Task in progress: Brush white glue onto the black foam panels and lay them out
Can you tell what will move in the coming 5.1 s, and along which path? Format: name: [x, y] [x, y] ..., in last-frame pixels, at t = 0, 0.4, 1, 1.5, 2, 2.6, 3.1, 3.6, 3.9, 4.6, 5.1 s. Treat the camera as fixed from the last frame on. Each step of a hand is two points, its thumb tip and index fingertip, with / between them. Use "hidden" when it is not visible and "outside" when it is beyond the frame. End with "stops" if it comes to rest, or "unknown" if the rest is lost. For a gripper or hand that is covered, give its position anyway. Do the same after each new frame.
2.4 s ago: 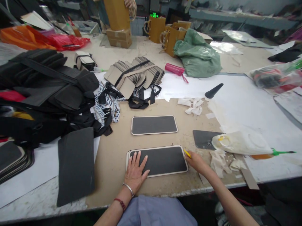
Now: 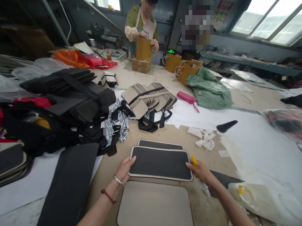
yellow-handled glue brush: [195, 163] [196, 153] [117, 172] [92, 182] [67, 192] [28, 208] [133, 201] [198, 216] [198, 194] [195, 153] [180, 124]
black foam panel with beige backing: [160, 163] [160, 154] stops
black foam panel: [70, 183] [70, 183] [76, 182] [80, 182] [76, 183] [41, 182] [136, 168] [173, 171] [176, 161] [172, 133] [169, 133]
left hand: [138, 157]/[139, 156] [133, 155]/[131, 150] outside/[62, 224] outside/[69, 214] [69, 221]/[52, 201] unknown
right hand: [186, 163]/[191, 168] [190, 153]/[193, 158] [111, 166]/[116, 170] [77, 166]/[87, 176] unknown

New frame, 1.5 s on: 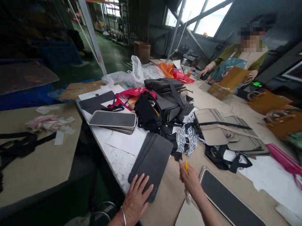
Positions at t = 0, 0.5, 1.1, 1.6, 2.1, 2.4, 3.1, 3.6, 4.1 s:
yellow-handled glue brush: [187, 182] [173, 175] [155, 167] outside outside outside outside [290, 198] [275, 199]
black foam panel: [153, 164] [150, 162] [151, 151] [221, 204] outside outside [251, 191] [242, 186] [244, 187]
left hand: [144, 201]/[153, 186] [148, 189]/[144, 166] unknown

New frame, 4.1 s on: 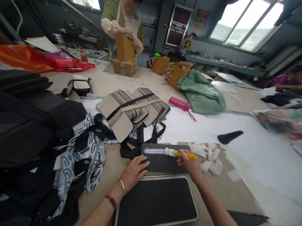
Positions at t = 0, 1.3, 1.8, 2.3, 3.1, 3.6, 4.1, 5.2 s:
yellow-handled glue brush: [180, 154] outside [253, 223] [198, 179] [161, 170] [216, 179] [215, 170] [149, 168]
left hand: [145, 169]/[149, 163] [146, 172]/[148, 163] [145, 170]/[150, 163] [134, 168]/[141, 163] [134, 167]/[142, 163] stops
right hand: [178, 150]/[178, 152] outside unknown

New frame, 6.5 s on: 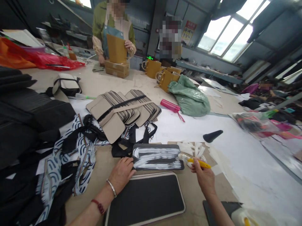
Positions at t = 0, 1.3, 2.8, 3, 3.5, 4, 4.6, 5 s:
yellow-handled glue brush: [194, 161] [201, 172] [230, 191] outside outside hidden outside outside
black foam panel: [158, 157] [157, 158] [168, 158] [209, 183] outside hidden hidden outside
left hand: [133, 170]/[134, 167] [135, 169]/[134, 166] [150, 159]/[155, 158] [179, 174]/[191, 174] unknown
right hand: [193, 159]/[192, 160] [203, 171]/[200, 171] [229, 182]/[221, 186] [243, 206]/[228, 200] outside unknown

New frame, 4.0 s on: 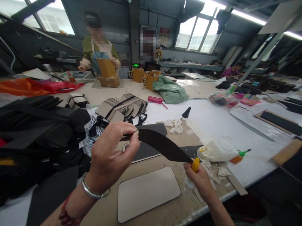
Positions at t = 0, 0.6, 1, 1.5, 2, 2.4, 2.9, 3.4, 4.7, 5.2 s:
yellow-handled glue brush: [194, 169] [191, 174] [176, 171] [174, 171] [174, 171] [174, 171] [174, 170] [173, 170] [167, 177] [179, 175]
black foam panel: [159, 143] [147, 183] [150, 189] [150, 189] [151, 190] [151, 190] [152, 189] [151, 189] [147, 190] [150, 190]
left hand: [135, 134]/[137, 134] [118, 167]/[115, 173] [121, 182]/[118, 190] [121, 184]/[120, 190] [121, 184]/[120, 190] [119, 196]/[120, 198] [128, 218]/[127, 199] [127, 217]/[126, 198] [127, 216]/[127, 198] [118, 202]/[119, 194]
right hand: [185, 163]/[186, 167] [180, 172]/[184, 176] [174, 174]/[175, 177] [173, 174]/[174, 175] [173, 173]/[174, 175] [173, 173]/[175, 175] [173, 173]/[174, 175] [172, 174]/[173, 173] [162, 181]/[165, 189] [175, 179]/[177, 181]

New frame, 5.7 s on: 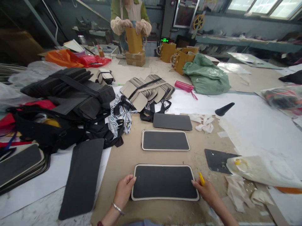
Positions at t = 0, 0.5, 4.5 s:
yellow-handled glue brush: [202, 180] [198, 139] [250, 163]
black foam panel: [165, 182] [167, 139] [165, 140]
beige backing panel: [165, 183] [167, 137] [165, 141]
left hand: [137, 177]/[138, 180] [145, 135]/[144, 137] unknown
right hand: [192, 179]/[199, 187] [189, 139]/[193, 144] [246, 160]/[245, 163]

